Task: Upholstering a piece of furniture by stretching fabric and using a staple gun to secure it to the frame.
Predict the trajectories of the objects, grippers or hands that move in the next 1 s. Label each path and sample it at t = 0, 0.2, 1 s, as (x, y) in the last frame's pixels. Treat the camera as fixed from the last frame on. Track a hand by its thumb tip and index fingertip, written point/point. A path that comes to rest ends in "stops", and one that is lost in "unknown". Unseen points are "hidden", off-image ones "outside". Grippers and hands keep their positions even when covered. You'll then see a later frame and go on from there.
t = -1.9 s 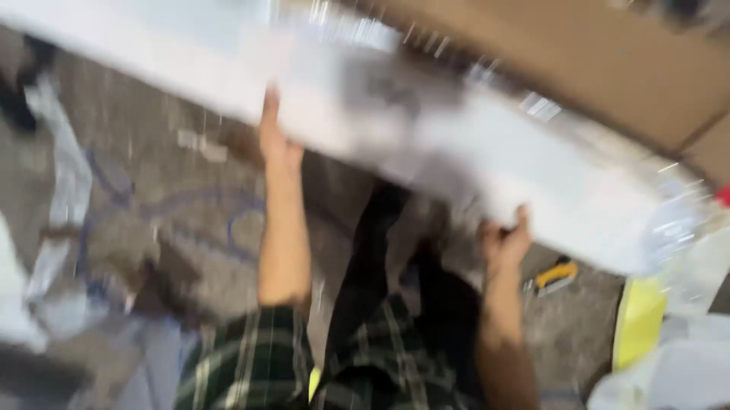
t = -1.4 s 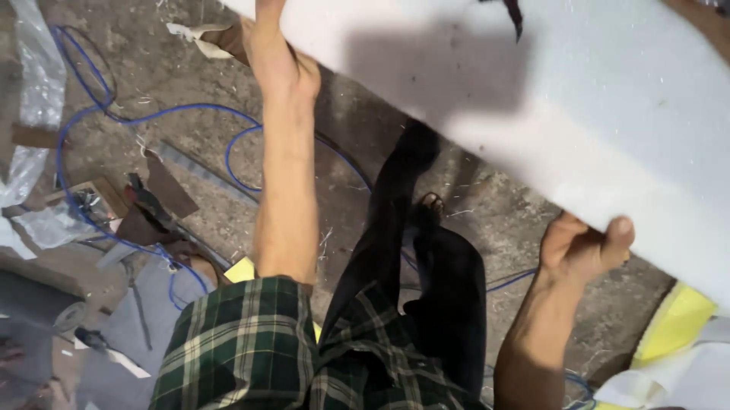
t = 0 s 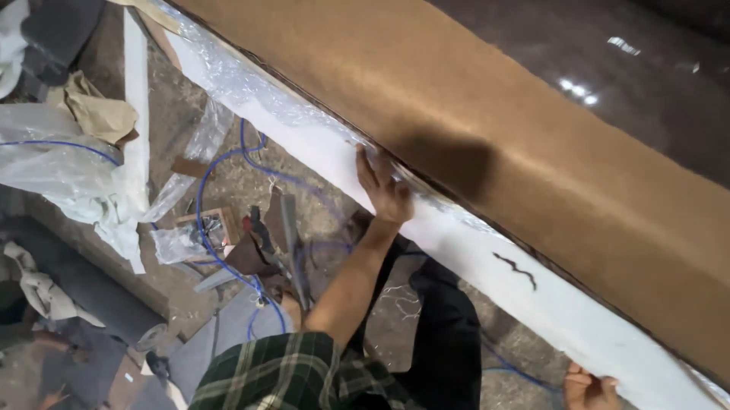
long white foam strip: (439, 233) (432, 239) (430, 256)
brown upholstery fabric: (456, 120) (456, 120) (419, 209)
left hand: (403, 182)/(379, 149) (396, 194)/(372, 161) (393, 203)/(346, 181)
right hand: (615, 377)/(610, 345) (607, 376)/(604, 355) (572, 371)/(563, 336)

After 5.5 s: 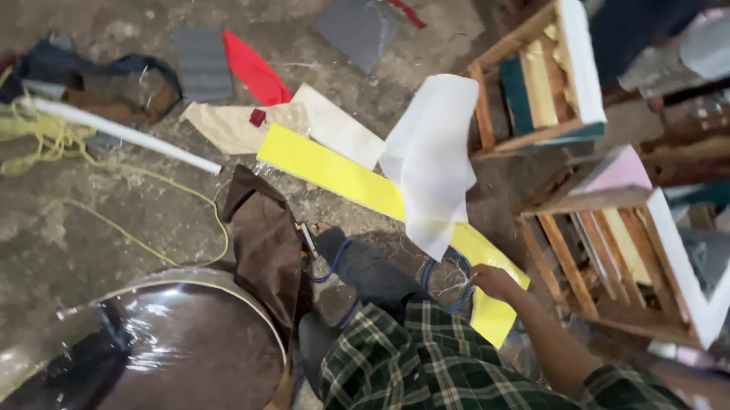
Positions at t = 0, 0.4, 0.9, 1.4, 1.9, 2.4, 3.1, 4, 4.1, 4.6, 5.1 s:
brown upholstery fabric: (265, 245) (265, 245) (271, 239) (134, 266) (181, 281) (198, 284) (181, 317) (127, 353) (128, 364) (161, 285) (141, 293)
yellow pneumatic staple gun: (306, 241) (306, 241) (306, 241) (306, 241) (306, 241) (297, 230) (281, 233) (214, 191) (219, 188) (245, 212) (240, 229)
blue air hose: (333, 264) (333, 264) (333, 264) (333, 264) (333, 264) (325, 266) (340, 234) (266, 209) (263, 207) (281, 238) (276, 256)
left hand: (250, 387)/(247, 385) (293, 286)/(283, 287) (288, 266)/(282, 262) (200, 285)/(182, 295) (171, 279)/(168, 275) (237, 252)/(241, 247) (150, 276)/(135, 278) (17, 299)/(6, 303) (14, 302)/(3, 311) (225, 250)/(224, 254) (198, 266)/(199, 268)
right hand: (471, 282)/(471, 277) (390, 216)/(391, 213) (282, 201)/(286, 195) (169, 250)/(157, 249) (300, 253)/(302, 247) (292, 232)/(294, 230) (275, 228)/(274, 233) (208, 192)/(210, 195) (213, 185)/(215, 189) (240, 208)/(241, 212) (237, 227)/(239, 230)

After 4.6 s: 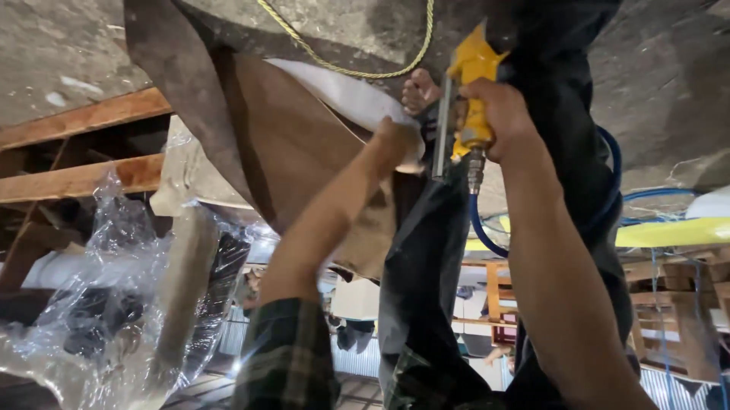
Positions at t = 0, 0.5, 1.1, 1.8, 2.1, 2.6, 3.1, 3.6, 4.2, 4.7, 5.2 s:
brown upholstery fabric: (279, 142) (253, 147) (273, 167) (265, 165) (267, 150) (286, 191) (244, 204) (220, 174) (220, 159) (206, 133) (212, 132)
yellow pneumatic staple gun: (470, 102) (446, 153) (439, 160) (376, 134) (374, 136) (415, 154) (291, 157) (238, 156) (226, 120) (238, 129) (232, 133)
blue air hose: (496, 251) (470, 295) (475, 306) (524, 254) (525, 254) (548, 265) (452, 301) (454, 249) (438, 254) (440, 259) (434, 264)
left hand: (392, 144)/(387, 140) (340, 160)/(341, 154) (326, 135)/(326, 134) (321, 139)/(327, 134) (320, 139)/(325, 134) (294, 157)/(295, 149) (179, 175)/(177, 165) (236, 130)/(246, 107) (248, 134)/(245, 128) (272, 125)/(275, 119) (282, 134)/(281, 127)
right hand: (466, 89)/(461, 98) (435, 150)/(435, 155) (422, 163)/(417, 169) (381, 113)/(371, 148) (377, 117)/(369, 150) (416, 128)/(406, 161) (338, 89)/(332, 138) (298, 119)/(296, 158) (316, 91)/(302, 126) (310, 101)/(301, 135) (306, 104)/(299, 141)

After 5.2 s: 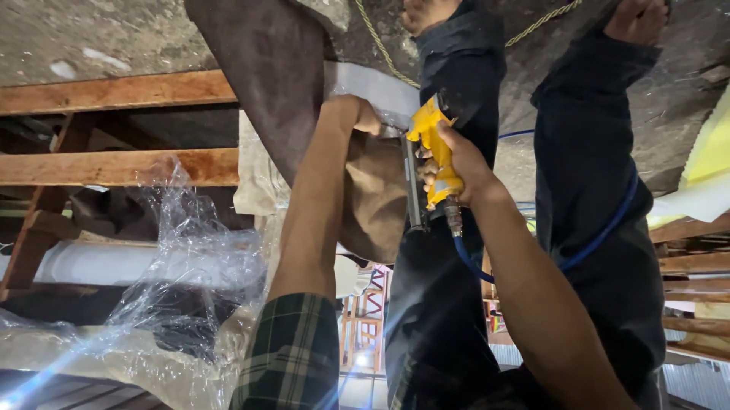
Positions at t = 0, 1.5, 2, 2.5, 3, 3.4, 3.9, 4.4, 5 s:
brown upholstery fabric: (297, 125) (287, 169) (275, 175) (278, 180) (279, 157) (352, 170) (388, 194) (401, 191) (414, 195)
yellow pneumatic staple gun: (433, 154) (382, 123) (321, 106) (298, 130) (477, 141) (640, 152) (575, 191) (519, 197) (511, 184)
blue air hose: (570, 264) (560, 240) (404, 227) (378, 241) (532, 308) (639, 344) (588, 330) (561, 319) (563, 315)
left hand: (371, 133)/(363, 125) (270, 143)/(271, 138) (285, 128)/(273, 136) (283, 127)/(273, 130) (335, 103)/(335, 87) (425, 154)/(425, 141) (455, 167)/(450, 158) (462, 167)/(460, 154) (451, 200)/(437, 174)
right hand: (442, 120)/(428, 151) (388, 86)/(372, 118) (317, 67)/(315, 106) (281, 103)/(285, 132) (493, 100)/(468, 120) (670, 113)/(630, 136) (592, 169)/(565, 186) (532, 173)/(516, 194) (524, 156)/(504, 181)

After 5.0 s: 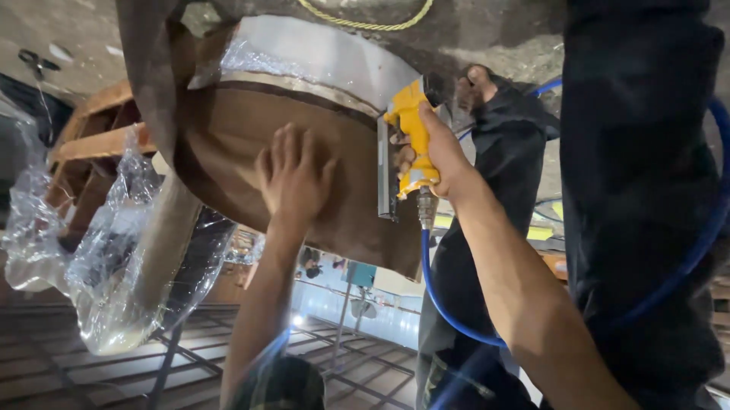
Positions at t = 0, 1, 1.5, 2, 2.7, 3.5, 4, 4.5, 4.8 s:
brown upholstery fabric: (268, 154) (269, 148) (267, 143) (264, 138) (254, 140) (237, 130) stops
yellow pneumatic staple gun: (411, 142) (391, 136) (385, 126) (375, 122) (366, 90) (330, 103) (317, 107) (300, 101) (297, 103)
blue air hose: (473, 335) (456, 334) (451, 326) (448, 324) (448, 315) (385, 301) (371, 300) (357, 283) (354, 277)
left hand: (332, 163)/(310, 132) (320, 193)/(297, 167) (320, 190)/(298, 163) (321, 192)/(302, 163) (316, 191)/(299, 160) (296, 94)/(302, 91) (280, 90)/(282, 89) (272, 93)/(280, 86) (260, 87)/(262, 82)
right hand: (424, 102)/(402, 139) (401, 92)/(381, 126) (393, 86)/(379, 119) (379, 77)/(369, 111) (365, 35)/(355, 79) (332, 56)/(326, 97) (313, 58)/(308, 91) (293, 60)/(287, 95) (288, 49)/(283, 85)

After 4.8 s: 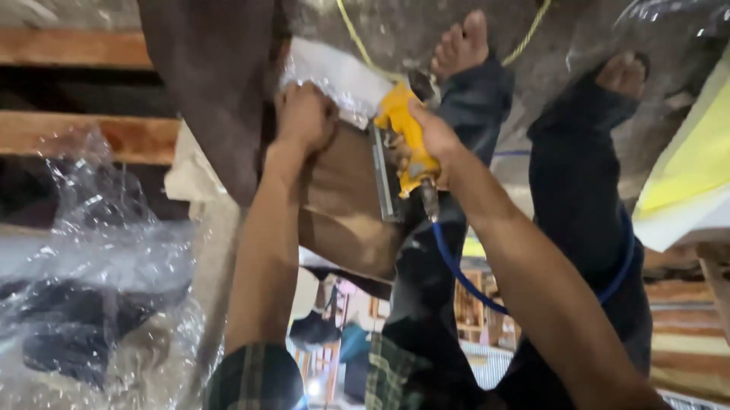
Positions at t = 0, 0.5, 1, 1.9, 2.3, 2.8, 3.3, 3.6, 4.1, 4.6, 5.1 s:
brown upholstery fabric: (297, 148) (302, 154) (304, 149) (292, 153) (282, 145) (291, 147) (300, 145) (300, 140) (311, 142) (240, 127) (337, 107)
yellow pneumatic staple gun: (405, 142) (389, 135) (380, 130) (354, 120) (329, 100) (322, 96) (316, 96) (307, 88) (295, 85) (373, 30) outside
blue air hose: (479, 296) (469, 287) (462, 290) (460, 301) (435, 284) (422, 286) (420, 285) (414, 278) (408, 264) (477, 216) outside
left hand: (333, 112)/(334, 107) (329, 102)/(327, 102) (288, 84)/(294, 66) (307, 113)/(262, 71) (294, 96)/(280, 75) (282, 97)/(280, 80) (290, 99)/(287, 76) (294, 92)/(289, 73) (312, 91)/(309, 76) (314, 191)/(267, 207) (410, 168)/(399, 174)
right hand: (412, 96)/(392, 124) (399, 91)/(384, 128) (388, 86)/(373, 121) (356, 70)/(345, 110) (332, 57)/(323, 98) (321, 47)/(314, 92) (305, 46)/(307, 88) (294, 42)/(296, 84) (283, 38)/(285, 79) outside/(363, 28) outside

